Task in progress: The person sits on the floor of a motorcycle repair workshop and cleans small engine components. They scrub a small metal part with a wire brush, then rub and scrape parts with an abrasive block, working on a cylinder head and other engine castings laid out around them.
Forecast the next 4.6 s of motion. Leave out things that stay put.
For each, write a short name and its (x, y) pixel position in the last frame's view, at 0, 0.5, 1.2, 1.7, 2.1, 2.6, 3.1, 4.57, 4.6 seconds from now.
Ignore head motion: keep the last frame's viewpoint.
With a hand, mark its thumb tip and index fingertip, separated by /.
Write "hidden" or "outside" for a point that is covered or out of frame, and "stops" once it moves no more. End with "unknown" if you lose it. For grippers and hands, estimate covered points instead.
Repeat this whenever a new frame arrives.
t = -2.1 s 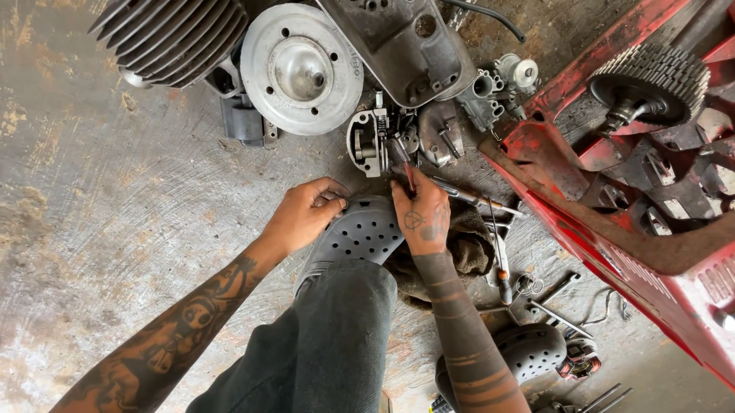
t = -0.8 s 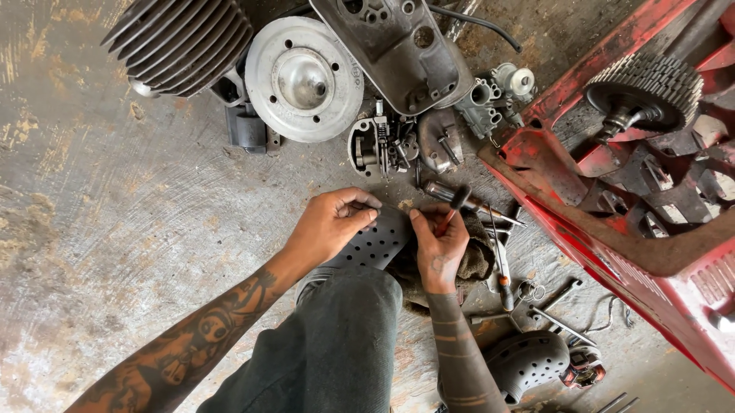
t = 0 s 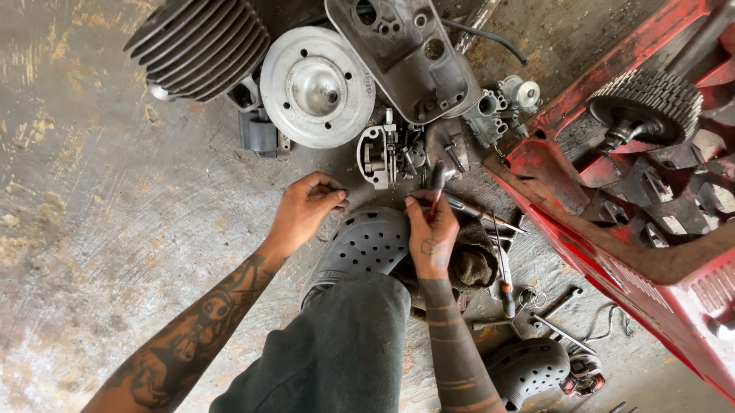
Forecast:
red-handled wire brush: (436, 197) (430, 196) (425, 194) (425, 194) (425, 194) (434, 196) (389, 209) (410, 219) (411, 221)
small dark metal part: (339, 198) (342, 188) (345, 182) (362, 199) (361, 201) (368, 204) (360, 194) (377, 196) (377, 197)
left hand: (346, 196)/(345, 188) (348, 188)/(346, 179) (351, 191)/(350, 181) (367, 207)/(367, 196) (365, 209)/(365, 199) (367, 216)/(364, 205) (365, 209)/(366, 186) (383, 216)/(390, 184) (382, 217)/(389, 184)
right hand: (410, 200)/(415, 195) (415, 196)/(418, 197) (417, 195)/(420, 194) (414, 196)/(417, 194) (413, 195)/(418, 194) (436, 205)/(430, 196) (394, 218)/(387, 211) (412, 233)/(413, 218) (413, 233)/(414, 217)

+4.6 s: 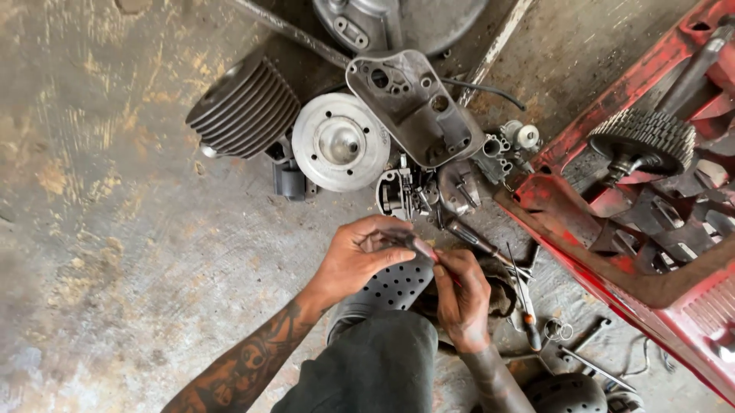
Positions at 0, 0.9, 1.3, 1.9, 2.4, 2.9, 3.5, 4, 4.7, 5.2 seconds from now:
red-handled wire brush: (434, 257) (439, 260) (430, 258) (436, 274) (419, 273) (477, 249) (536, 373) (433, 333) (419, 320) (435, 334)
small dark metal part: (402, 241) (404, 241) (398, 245) (409, 262) (389, 262) (368, 239) (412, 259) (343, 274) (391, 395) hidden
left hand: (407, 259)/(412, 229) (403, 255)/(413, 219) (405, 263)/(417, 214) (405, 276)/(415, 224) (397, 278)/(407, 230) (382, 249)/(385, 228) (417, 271)/(422, 255) (349, 283)/(353, 265) outside (110, 184)/(109, 155)
right hand: (436, 268)/(437, 254) (443, 271)/(441, 259) (434, 269)/(432, 258) (439, 284)/(436, 271) (420, 279)/(418, 269) (481, 260)/(474, 251) (541, 375)/(525, 362) (416, 333)/(424, 334) (406, 330)/(417, 327) (423, 351)/(426, 337)

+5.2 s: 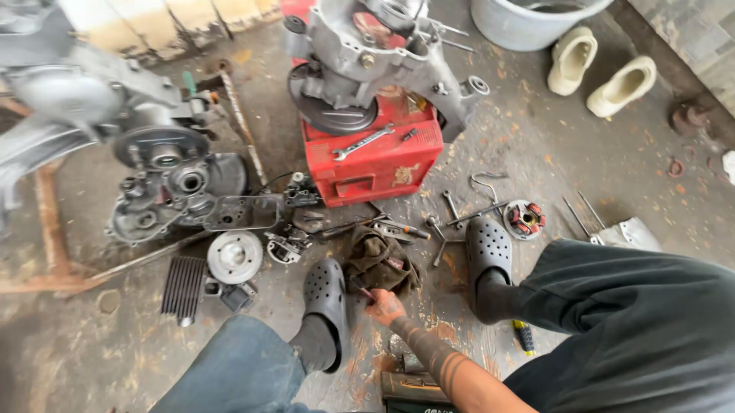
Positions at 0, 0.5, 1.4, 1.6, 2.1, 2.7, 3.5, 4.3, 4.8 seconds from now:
red-handled wire brush: (369, 295) (369, 311) (343, 288) (342, 284) (335, 245) (391, 136) (423, 111) (423, 120) (420, 120)
small dark metal part: hidden hidden hidden hidden hidden (347, 187) (361, 139) (354, 160) (349, 163)
left hand: (124, 387)/(115, 377) outside/(143, 396) (259, 355)/(258, 338) (263, 347)/(261, 328) (314, 332)/(308, 293) (363, 207)/(358, 164) (369, 152)/(358, 128) (365, 177)/(351, 154) (357, 180)/(341, 161)
right hand: (370, 309)/(369, 301) (371, 321)/(371, 314) (338, 297)/(344, 289) (337, 295)/(343, 292) (319, 251)/(321, 248) (376, 158)/(377, 168) (432, 113)/(421, 118) (425, 127)/(406, 122) (425, 130)/(404, 128)

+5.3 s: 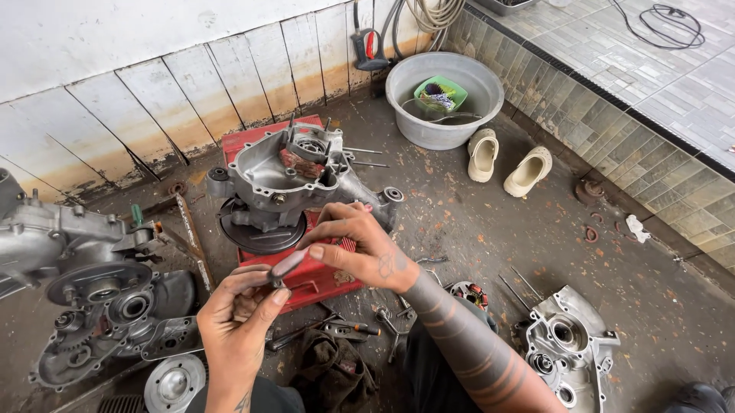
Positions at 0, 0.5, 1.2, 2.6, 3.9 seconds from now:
left hand: (284, 297)/(270, 278) (286, 299)/(269, 276) (288, 299)/(270, 274) (290, 297)/(265, 265) (279, 296)/(250, 265)
right hand: (313, 256)/(302, 251) (307, 263)/(297, 258) (310, 267)/(297, 262) (310, 271)/(300, 262) (319, 259)/(314, 248)

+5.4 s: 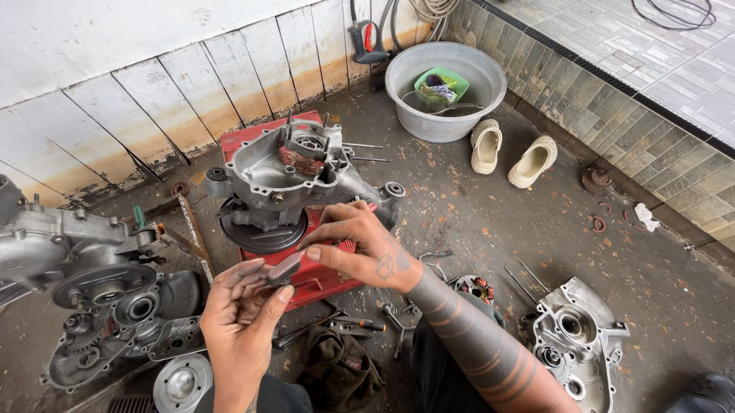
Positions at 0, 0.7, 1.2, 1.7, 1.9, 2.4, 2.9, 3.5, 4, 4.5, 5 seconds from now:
left hand: (287, 296)/(261, 264) (294, 296)/(268, 264) (292, 295)/(266, 263) (293, 295)/(267, 263) (293, 295)/(267, 264) (293, 297)/(267, 265) (292, 296)/(265, 267) (288, 296)/(260, 268) (287, 296)/(258, 270) (291, 296)/(265, 267) (282, 298)/(248, 275)
right hand: (312, 258)/(304, 253) (312, 261)/(303, 257) (317, 254)/(307, 250) (316, 257)/(307, 253) (315, 266)/(305, 260) (315, 262)/(304, 258) (317, 259)/(308, 255) (315, 262)/(307, 258) (318, 261)/(309, 257) (317, 266)/(308, 258) (326, 257)/(319, 254)

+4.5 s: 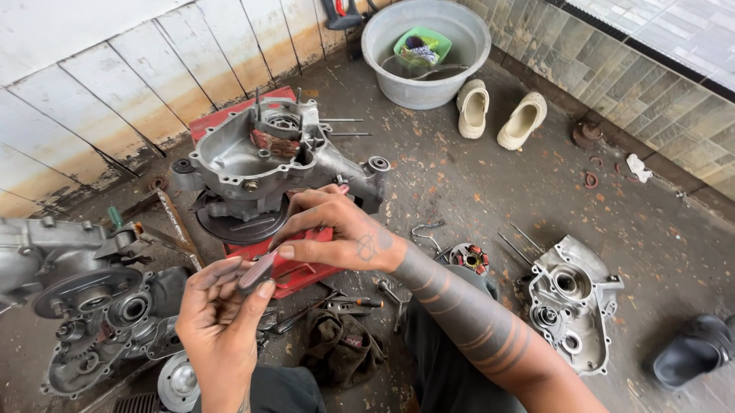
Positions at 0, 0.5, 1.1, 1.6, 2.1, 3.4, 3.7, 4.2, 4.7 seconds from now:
red-handled wire brush: (283, 247) (291, 238) (291, 237) (287, 240) (284, 249) (292, 248) (292, 248) (296, 239) (298, 241)
left hand: (267, 290)/(236, 263) (257, 293)/(217, 273) (262, 293)/(224, 271) (262, 295)/(223, 272) (264, 296)/(224, 272) (263, 295)/(226, 270) (269, 293)/(229, 270) (272, 290)/(239, 264) (275, 290)/(250, 271)

